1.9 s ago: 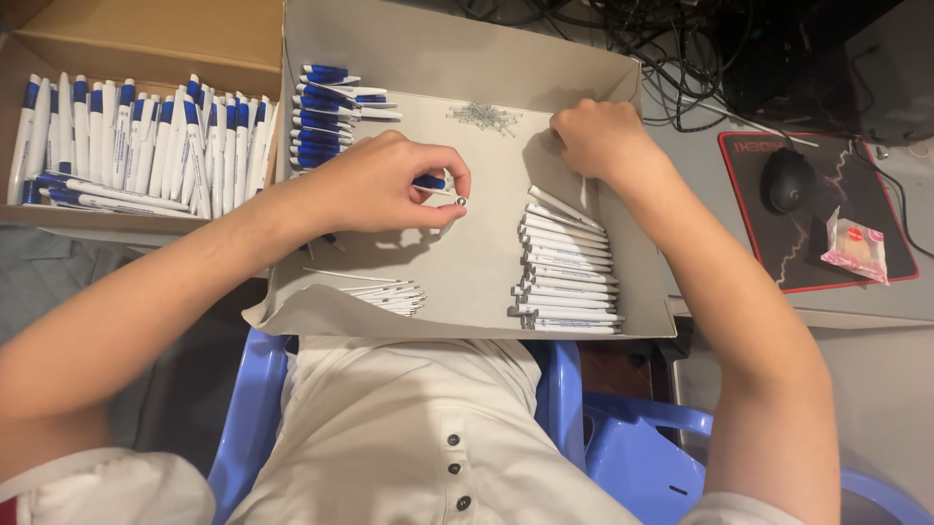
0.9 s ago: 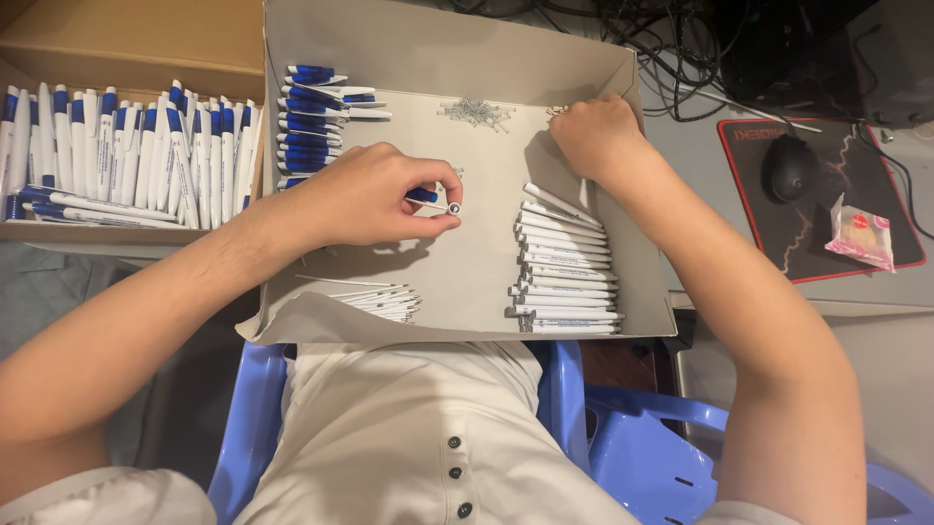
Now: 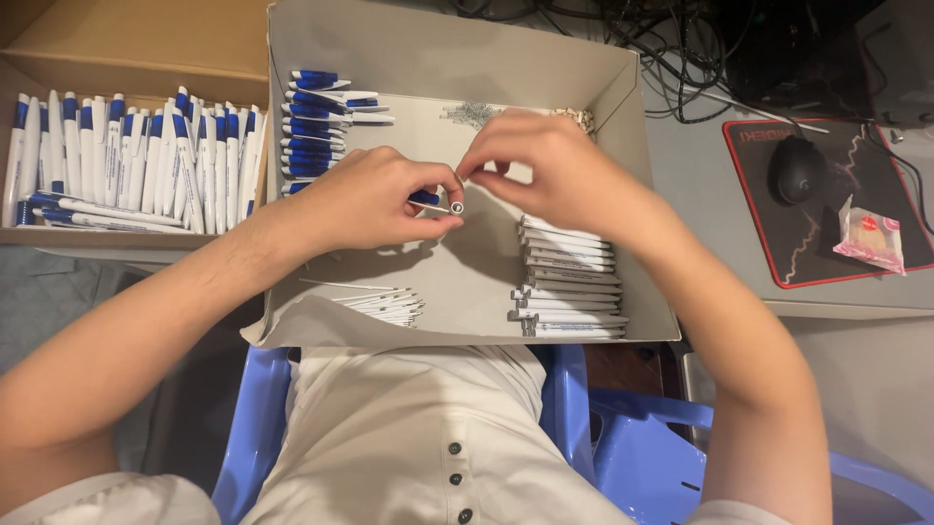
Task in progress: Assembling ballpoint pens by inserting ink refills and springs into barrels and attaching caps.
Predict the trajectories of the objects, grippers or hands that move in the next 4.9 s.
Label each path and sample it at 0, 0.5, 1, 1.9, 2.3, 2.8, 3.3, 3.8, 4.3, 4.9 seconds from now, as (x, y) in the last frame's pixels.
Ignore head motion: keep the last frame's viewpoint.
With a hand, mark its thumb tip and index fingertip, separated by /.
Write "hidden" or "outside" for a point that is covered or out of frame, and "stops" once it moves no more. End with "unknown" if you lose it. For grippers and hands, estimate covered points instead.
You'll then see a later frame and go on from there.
white pen barrel: (455, 210) (457, 208) (455, 212) (455, 216) (446, 224) (446, 224) stops
blue pen cap with white clip: (425, 198) (424, 195) (425, 193) (427, 194) (407, 152) (419, 184) (428, 191) (445, 194) (455, 204) (454, 204)
small cream pen click piece: (463, 181) (458, 202) (456, 206) (457, 212) (456, 210) (454, 209) (453, 211) (449, 214) hidden hidden
left hand: (447, 223)/(449, 212) (448, 220)/(450, 208) (444, 221)/(451, 210) (448, 223)/(442, 213) (426, 205)/(421, 152) (405, 194)/(425, 183) (420, 199)/(437, 200) (437, 208)/(446, 196) (428, 204)/(437, 200) (413, 193)/(429, 200)
right hand: (476, 177)/(458, 179) (466, 195)/(459, 197) (465, 198)/(459, 205) (466, 209)/(449, 212) (463, 213)/(449, 207) (463, 217)/(447, 205) (460, 224)/(444, 212) (454, 227)/(460, 218) (455, 228)/(443, 215) (459, 224)/(443, 215)

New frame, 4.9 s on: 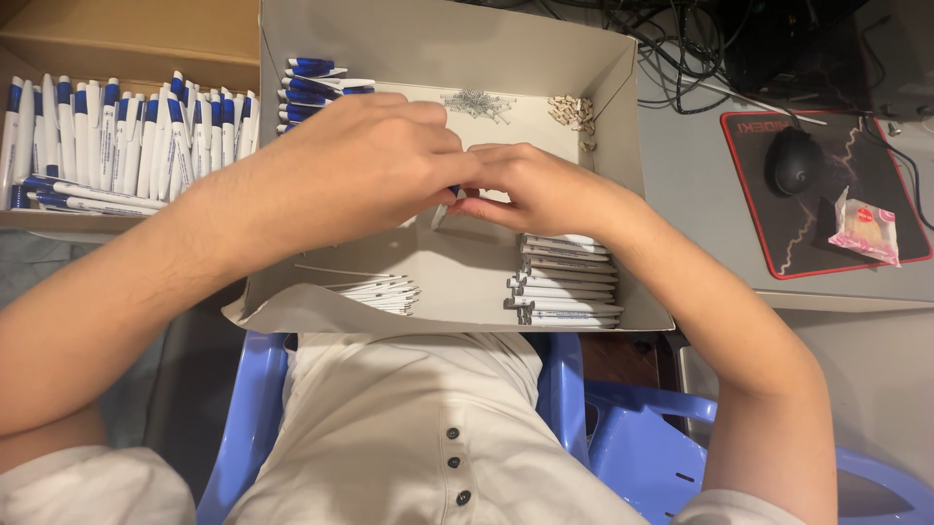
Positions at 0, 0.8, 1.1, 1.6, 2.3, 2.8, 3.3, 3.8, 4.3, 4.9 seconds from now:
white pen barrel: (439, 214) (437, 214) (469, 172) (467, 176) (469, 156) (475, 166) (471, 165) (472, 169) (477, 173) (474, 180)
blue pen cap with white clip: (454, 190) (443, 183) (421, 147) (416, 173) (383, 157) (386, 165) (393, 166) (395, 171) (401, 176) (400, 180)
left hand: (413, 178)/(428, 185) (436, 192)/(426, 178) (427, 160)/(425, 149) (425, 188)/(427, 179) (404, 166)/(393, 169) (407, 167)/(401, 175) (418, 179)/(414, 166) (420, 182)/(420, 176) (424, 190)/(431, 171) (425, 192)/(425, 175)
right hand: (458, 210)/(442, 201) (445, 214)/(455, 212) (458, 178)/(461, 179) (455, 178)/(463, 189) (529, 164)/(518, 151) (525, 180)/(525, 171) (526, 170)/(530, 196) (528, 173)/(529, 198) (520, 176)/(527, 179) (517, 182)/(519, 192)

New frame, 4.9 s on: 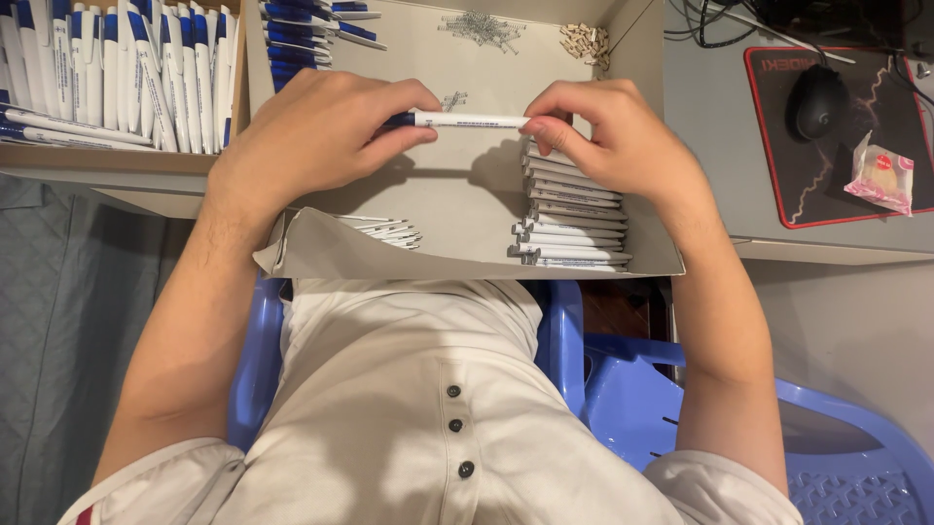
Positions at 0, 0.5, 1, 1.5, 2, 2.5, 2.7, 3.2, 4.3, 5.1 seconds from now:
left hand: (426, 133)/(426, 115) (430, 121)/(413, 133) (429, 142)/(440, 111) (436, 127)/(429, 124) (435, 144)/(425, 124) (432, 125)/(418, 131) (421, 117)/(413, 142) (432, 137)/(419, 127) (429, 121)/(418, 119) (434, 144)/(418, 119)
right hand: (528, 123)/(529, 136) (529, 131)/(524, 102) (524, 123)/(523, 130) (528, 122)/(510, 124) (526, 130)/(525, 131) (527, 125)/(521, 136) (528, 130)/(523, 127) (529, 126)/(525, 141) (530, 125)/(524, 145) (528, 130)/(533, 146)

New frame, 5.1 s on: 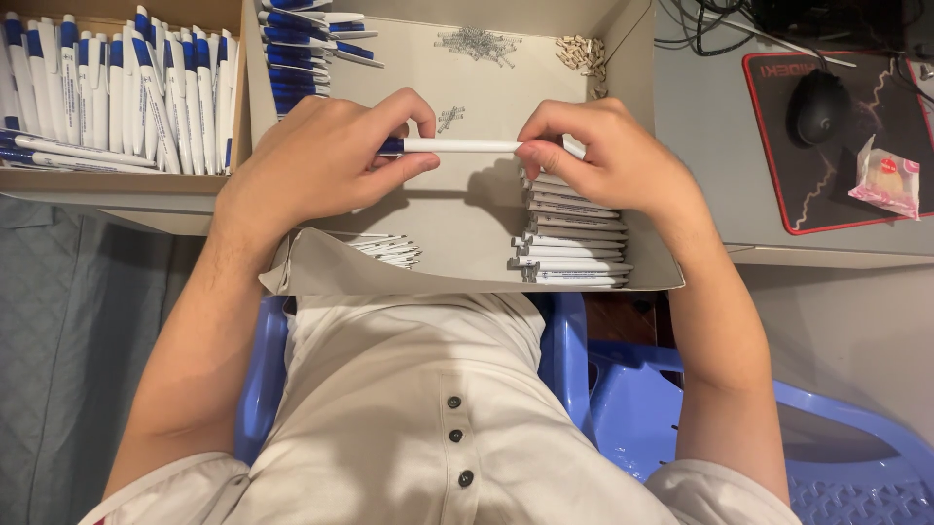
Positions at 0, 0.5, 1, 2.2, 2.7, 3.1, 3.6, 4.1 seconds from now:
left hand: (430, 161)/(414, 136) (425, 145)/(409, 157) (432, 150)/(423, 141) (427, 145)/(415, 150) (424, 143)/(415, 159) (429, 148)/(413, 154) (427, 149)/(423, 145) (415, 171)/(410, 125)
right hand: (523, 145)/(528, 161) (518, 156)/(522, 151) (521, 145)/(527, 177) (518, 151)/(515, 160) (516, 152)/(519, 160) (519, 147)/(529, 180) (519, 153)/(523, 160) (531, 134)/(534, 149)

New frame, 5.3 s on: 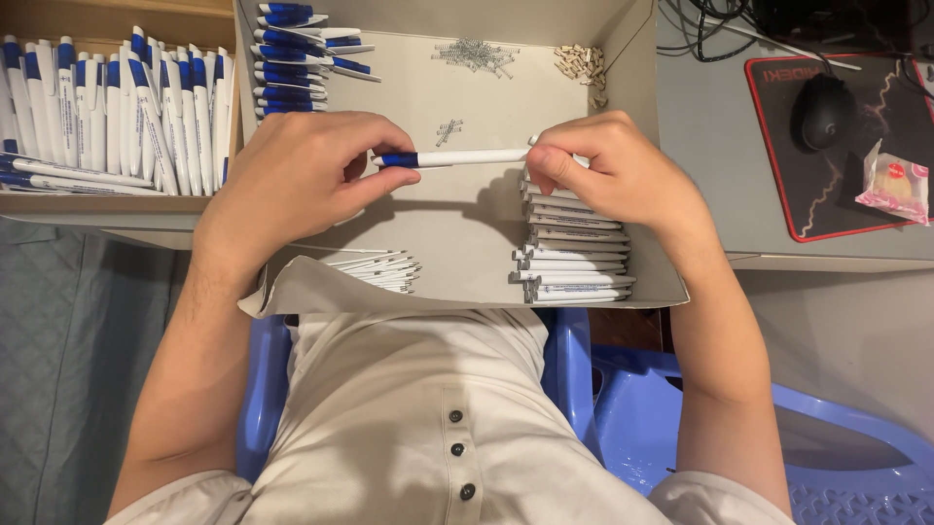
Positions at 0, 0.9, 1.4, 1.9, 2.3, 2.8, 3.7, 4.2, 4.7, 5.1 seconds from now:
white pen barrel: (476, 156) (453, 147) (94, 85) hidden hidden hidden hidden hidden hidden hidden
blue pen cap with white clip: (397, 159) (366, 121) outside hidden hidden hidden hidden hidden hidden hidden
thin white ink refill: hidden hidden hidden hidden hidden hidden hidden hidden (456, 102) (447, 120)
left hand: (409, 174)/(402, 160) (383, 136)/(379, 114) outside (165, 43)/(153, 29) (175, 55)/(156, 30) (183, 49)/outside (368, 267)/(362, 256) (396, 224)/(384, 220) (454, 122)/(438, 111) (434, 135)/(417, 133)
right hand: (530, 151)/(549, 192) (523, 164)/(531, 184) (529, 168)/(530, 182) (528, 175)/(536, 189) (528, 176)/(533, 190) (528, 179)/(530, 193) stops

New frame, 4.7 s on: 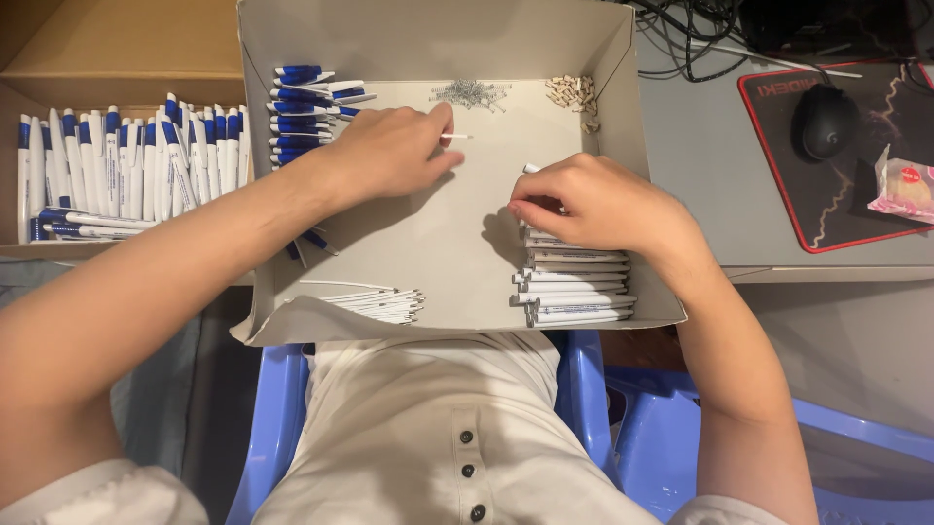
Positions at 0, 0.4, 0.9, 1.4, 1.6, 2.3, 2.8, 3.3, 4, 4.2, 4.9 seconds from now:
thin white ink refill: (451, 136) (445, 153) (445, 140) (452, 122) (467, 141) (474, 156) (450, 157) (460, 163) (473, 171) (477, 173) (463, 161)
small metal spring: hidden (449, 166) (448, 166) (480, 155) (496, 149) (507, 166) (500, 165) (497, 172) (497, 176) (501, 180) (495, 165)
left hand: (450, 154)/(436, 145) (433, 166)/(418, 166) (436, 151)/(421, 152) (464, 138)/(456, 128) (477, 155)/(471, 146) (483, 166)/(481, 161) (446, 160)/(438, 156) (458, 168)/(456, 160) (473, 179)/(473, 170) (486, 177)/(486, 169) (473, 162)/(471, 155)
right hand: (523, 205)/(522, 219) (524, 205)/(519, 220) (522, 204)/(519, 220) (521, 200)/(519, 206) (521, 186)/(515, 183) (527, 181)/(516, 188) (530, 177)/(520, 182) (529, 185)/(518, 189) (526, 187)/(517, 192) (521, 188)/(514, 191) (542, 190)/(540, 184)

